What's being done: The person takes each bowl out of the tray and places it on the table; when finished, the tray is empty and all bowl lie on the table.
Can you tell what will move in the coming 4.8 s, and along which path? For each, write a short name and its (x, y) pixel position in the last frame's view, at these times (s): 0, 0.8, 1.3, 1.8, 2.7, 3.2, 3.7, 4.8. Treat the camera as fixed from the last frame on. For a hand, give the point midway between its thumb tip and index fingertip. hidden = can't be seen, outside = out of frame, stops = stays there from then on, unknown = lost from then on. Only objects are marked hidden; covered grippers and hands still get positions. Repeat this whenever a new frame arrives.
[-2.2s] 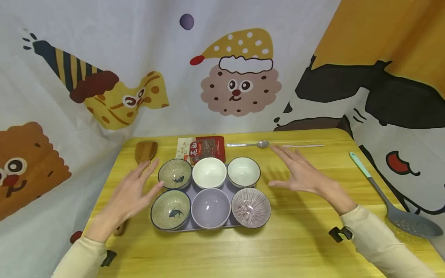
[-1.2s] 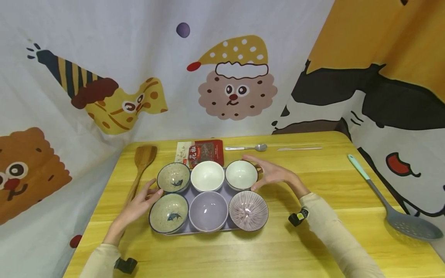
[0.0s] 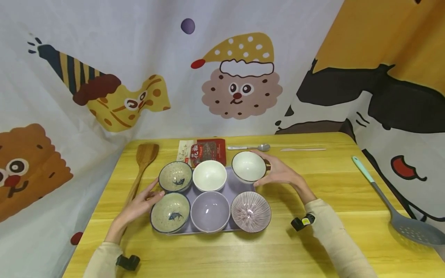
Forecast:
white bowl with dark rim: (249, 167) (285, 156) (311, 155) (334, 156) (346, 157) stops
right hand: (254, 168) (289, 159) (317, 158) (340, 157) (354, 159) (355, 157) (350, 146) (294, 179)

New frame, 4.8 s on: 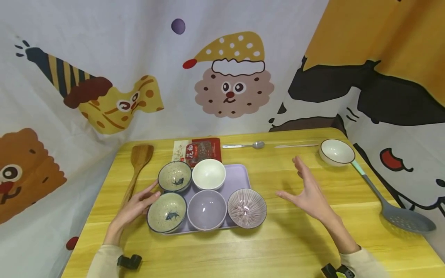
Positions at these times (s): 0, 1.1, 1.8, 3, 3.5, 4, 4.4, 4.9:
pink striped bowl: (247, 208) (247, 208) (258, 200) (340, 180) (358, 182) (360, 185) stops
right hand: (288, 175) (252, 211) (262, 202) (346, 183) (366, 185) (370, 188) (370, 187) (358, 163)

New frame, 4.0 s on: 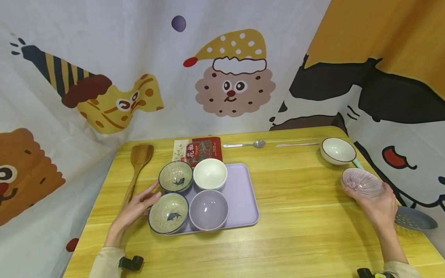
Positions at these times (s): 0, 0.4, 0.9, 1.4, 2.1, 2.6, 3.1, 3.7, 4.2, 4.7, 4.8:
plain white bowl: (210, 174) (210, 174) (210, 174) (210, 174) (210, 174) (210, 174) (210, 174) (211, 174) (220, 168) (243, 159) (249, 157)
right hand: (372, 187) (372, 185) (360, 162) (321, 145) (270, 143) (237, 157) (217, 170) (215, 175) (224, 168) (248, 160) (253, 158)

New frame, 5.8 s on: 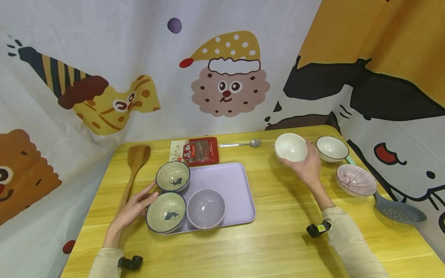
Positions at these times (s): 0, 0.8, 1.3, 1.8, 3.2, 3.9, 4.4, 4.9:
purple bowl: (206, 208) (206, 208) (206, 208) (206, 208) (205, 209) (217, 200) (239, 184) (266, 177)
right hand: (296, 150) (302, 152) (304, 147) (275, 146) (209, 210) (220, 201) (242, 185) (270, 179)

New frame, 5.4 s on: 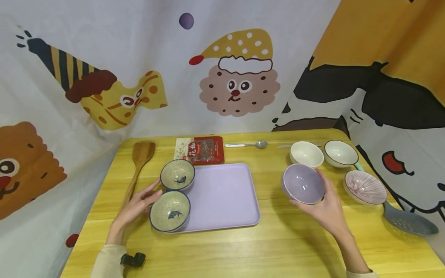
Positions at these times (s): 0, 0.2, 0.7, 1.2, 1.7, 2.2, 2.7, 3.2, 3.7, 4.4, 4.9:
purple bowl: (303, 184) (312, 188) (322, 190) (325, 188) stops
green-beige fish bowl: (178, 175) (178, 175) (178, 175) (178, 175) (178, 175) (178, 175) (178, 175) (178, 175) (178, 175) (181, 175) (197, 163)
right hand: (308, 186) (317, 190) (327, 192) (331, 190) (329, 187) (300, 168) (251, 161) (211, 163) (188, 173) (186, 174) (201, 165)

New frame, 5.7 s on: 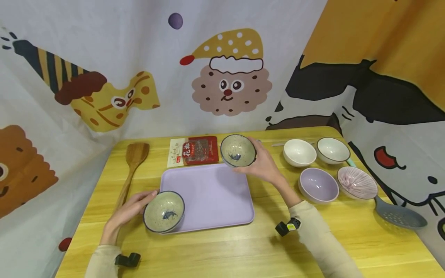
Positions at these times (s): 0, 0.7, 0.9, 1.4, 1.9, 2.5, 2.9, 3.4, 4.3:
green-beige fish bowl: (238, 151) (264, 153) (265, 154) (263, 156) stops
right hand: (243, 153) (269, 155) (270, 157) (269, 160) (256, 148) (206, 159) (180, 186) (166, 215) (166, 213)

